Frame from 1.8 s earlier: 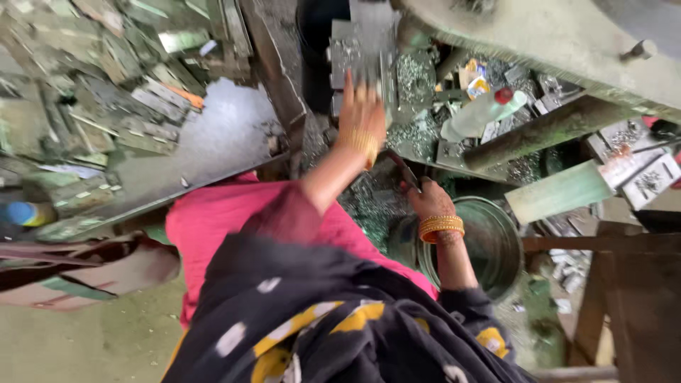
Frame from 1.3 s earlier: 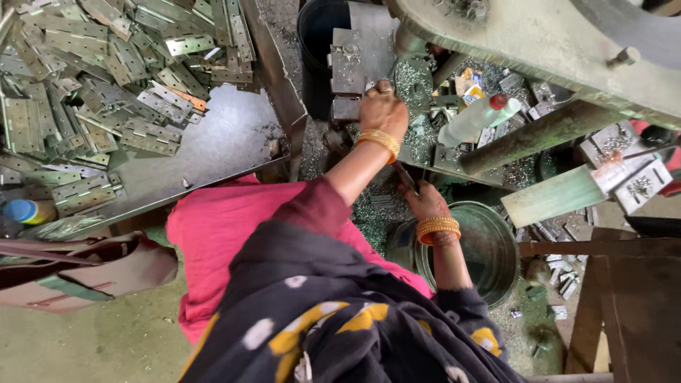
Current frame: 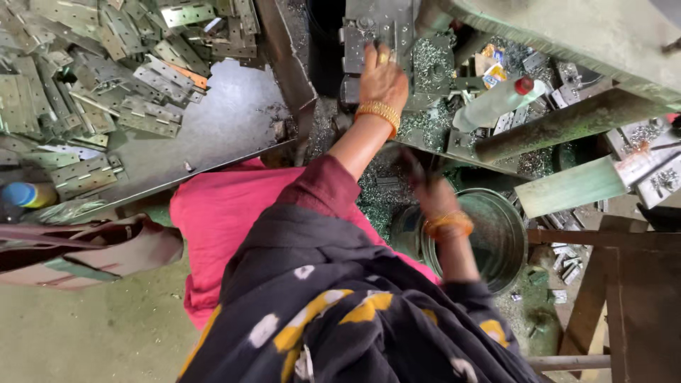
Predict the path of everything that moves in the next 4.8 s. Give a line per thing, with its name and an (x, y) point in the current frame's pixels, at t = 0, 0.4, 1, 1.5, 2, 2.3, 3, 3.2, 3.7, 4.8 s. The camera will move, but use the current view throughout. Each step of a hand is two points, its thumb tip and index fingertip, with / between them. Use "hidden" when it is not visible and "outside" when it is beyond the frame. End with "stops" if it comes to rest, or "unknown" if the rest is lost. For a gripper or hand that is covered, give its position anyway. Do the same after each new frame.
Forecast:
bent dark red machine lever: (412, 164) (410, 160) (412, 149) (410, 140) (411, 143) (418, 157) (412, 169) (408, 169) (415, 155) (409, 162)
small bunch of steel hinges: hidden hidden hidden (226, 109) (297, 119) (393, 91) (395, 67) (390, 74) (395, 51) (389, 30)
left hand: (396, 83)/(386, 84) (392, 77)/(382, 72) (249, 113)/(249, 101) (216, 107)/(213, 98) (281, 121)/(284, 109) (398, 107)/(392, 91) (397, 102)/(389, 106) (400, 103)/(389, 91) (398, 91)/(393, 87) (394, 66)/(391, 56)
right hand: (417, 185)/(425, 185) (416, 188)/(421, 187) (459, 157)/(466, 148) (457, 146)/(464, 138) (445, 143)/(452, 143) (422, 162)/(447, 152) (411, 188)/(425, 176) (415, 186)/(425, 187) (416, 184)/(420, 184) (411, 192)/(421, 186)

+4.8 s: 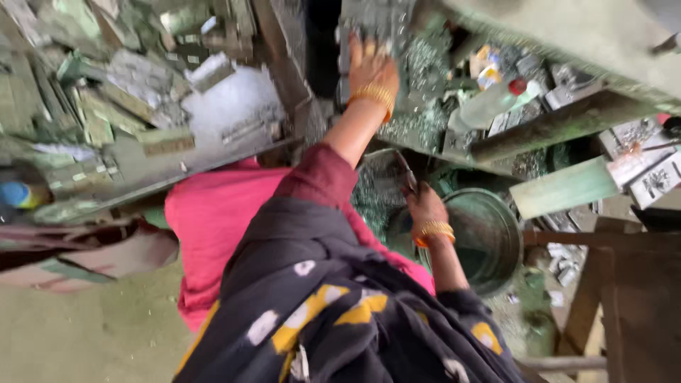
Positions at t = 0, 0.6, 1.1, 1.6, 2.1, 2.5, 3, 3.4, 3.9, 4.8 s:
small bunch of steel hinges: (383, 40) (395, 80) (395, 86) (394, 80) (387, 66) (379, 62) (383, 46) (384, 39) (388, 50) (388, 50)
left hand: (389, 75)/(386, 66) (407, 99)/(405, 105) (402, 111)/(392, 108) (403, 114)/(396, 112) (398, 101)/(391, 94) (391, 91)/(383, 87) (388, 90)/(379, 90) (386, 85)/(383, 78) (323, 96)/(322, 83) (395, 103)/(387, 97)
right hand: (408, 197)/(418, 191) (411, 182)/(423, 173) (412, 185)/(425, 177) (413, 192)/(422, 189) (405, 194)/(414, 196) (404, 191)/(413, 191) (412, 192)/(415, 194) (412, 193)/(417, 192) (441, 183)/(446, 173) (431, 158)/(444, 153)

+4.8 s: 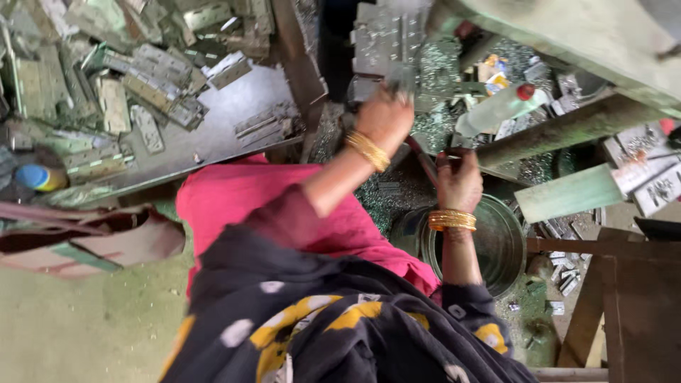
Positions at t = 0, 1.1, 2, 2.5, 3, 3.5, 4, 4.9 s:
bent dark red machine lever: (422, 160) (413, 169) (416, 160) (422, 171) (419, 165) (413, 177) (414, 174) (425, 179)
small bunch of steel hinges: (398, 85) (400, 52) (395, 48) (407, 73) (406, 67) (399, 78) (402, 60) (412, 51)
left hand: (408, 98)/(400, 92) (403, 84)/(399, 84) (401, 78)/(400, 66) (424, 95)/(417, 89) (409, 93)/(403, 97) (409, 100)/(402, 100) (403, 97)/(394, 98) (384, 88)/(385, 75)
right hand: (441, 155)/(454, 151) (416, 192)/(419, 194) (429, 177)/(438, 171) (426, 178)/(441, 169) (419, 185)/(427, 177) (421, 185)/(424, 189) (419, 192)/(422, 196) (441, 185)/(453, 172)

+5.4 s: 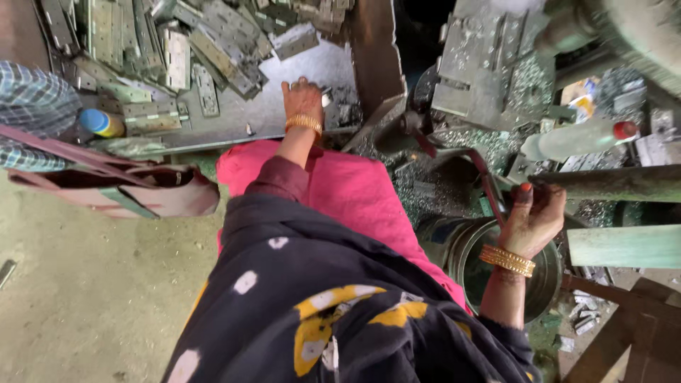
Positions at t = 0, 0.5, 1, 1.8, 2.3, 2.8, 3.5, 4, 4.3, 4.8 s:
bent dark red machine lever: (484, 176) (480, 178) (493, 180) (467, 177) (455, 193) (461, 197) (474, 188) (466, 192) (467, 186) (463, 186)
small bunch of steel hinges: (317, 101) (361, 106) (510, 95) (494, 74) (496, 57) (507, 51) (504, 91) (497, 90) (494, 81) (498, 58)
left hand: (310, 98)/(311, 96) (353, 102)/(352, 96) (493, 100)/(487, 86) (470, 108)/(466, 98) (473, 99)/(467, 91) (478, 88)/(477, 75) (498, 87)/(491, 96) (482, 104)/(473, 102) (468, 107)/(462, 113) (473, 95)/(461, 96)
right hand: (526, 182)/(533, 182) (512, 182)/(522, 182) (512, 185)/(529, 180) (461, 205)/(465, 210) (459, 205)/(465, 206) (452, 208)/(457, 212) (473, 204)/(483, 202) (459, 210)/(465, 212) (462, 210)/(464, 212) (464, 207)/(461, 207)

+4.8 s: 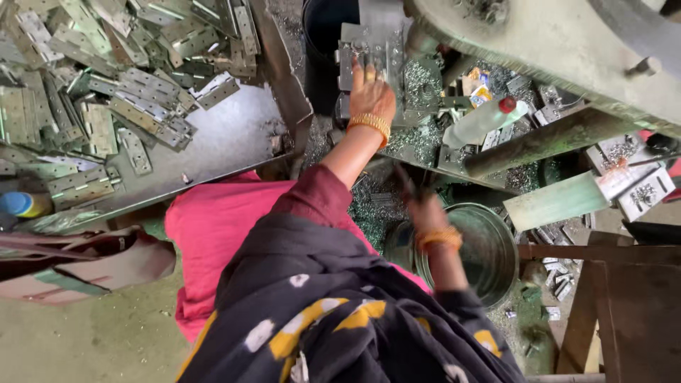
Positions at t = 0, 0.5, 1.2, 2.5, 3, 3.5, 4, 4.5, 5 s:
bent dark red machine lever: (404, 179) (397, 187) (411, 177) (412, 169) (406, 170) (413, 168) (411, 181) (402, 182) (400, 179)
small bunch of steel hinges: hidden hidden hidden (208, 106) (216, 116) (222, 128) (389, 109) (390, 82) (381, 74)
left hand: (382, 97)/(374, 100) (388, 92)/(382, 78) (251, 135)/(243, 123) (227, 126)/(221, 113) (229, 137)/(237, 128) (226, 126)/(208, 124) (404, 133)/(399, 123) (394, 114)/(386, 111) (376, 109)/(371, 113)
right hand: (410, 197)/(409, 198) (401, 198)/(408, 204) (421, 200)/(430, 202) (414, 190)/(428, 194) (409, 188)/(423, 189) (414, 187)/(430, 184) (406, 194)/(421, 188) (405, 194)/(410, 195) (407, 199)/(407, 199)

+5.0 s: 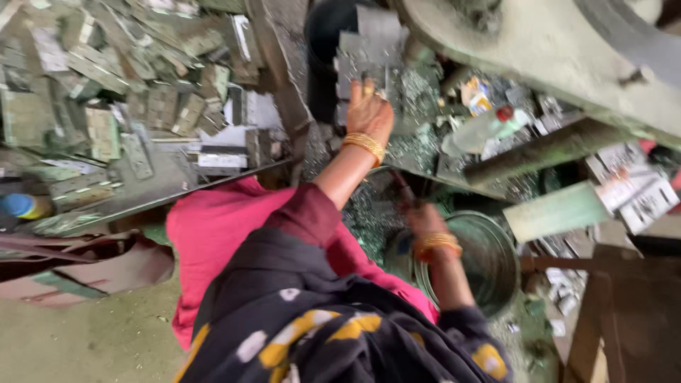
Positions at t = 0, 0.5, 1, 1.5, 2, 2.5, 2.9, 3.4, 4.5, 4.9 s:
small bunch of steel hinges: (383, 83) (383, 67) (386, 128) (379, 117) (381, 94) (387, 69) (388, 60) stops
small bunch of steel hinges: (221, 161) (221, 161) (221, 161) (221, 161) (221, 161) (221, 161) (221, 161) (221, 161) (386, 114) (389, 97)
left hand: (378, 117)/(373, 121) (382, 101)/(377, 96) (374, 141)/(384, 128) (391, 140)/(380, 135) (388, 125)/(384, 125) (388, 107)/(382, 110) (391, 107)/(384, 103) (315, 133)/(314, 113) (399, 134)/(401, 114) (391, 121)/(385, 123)

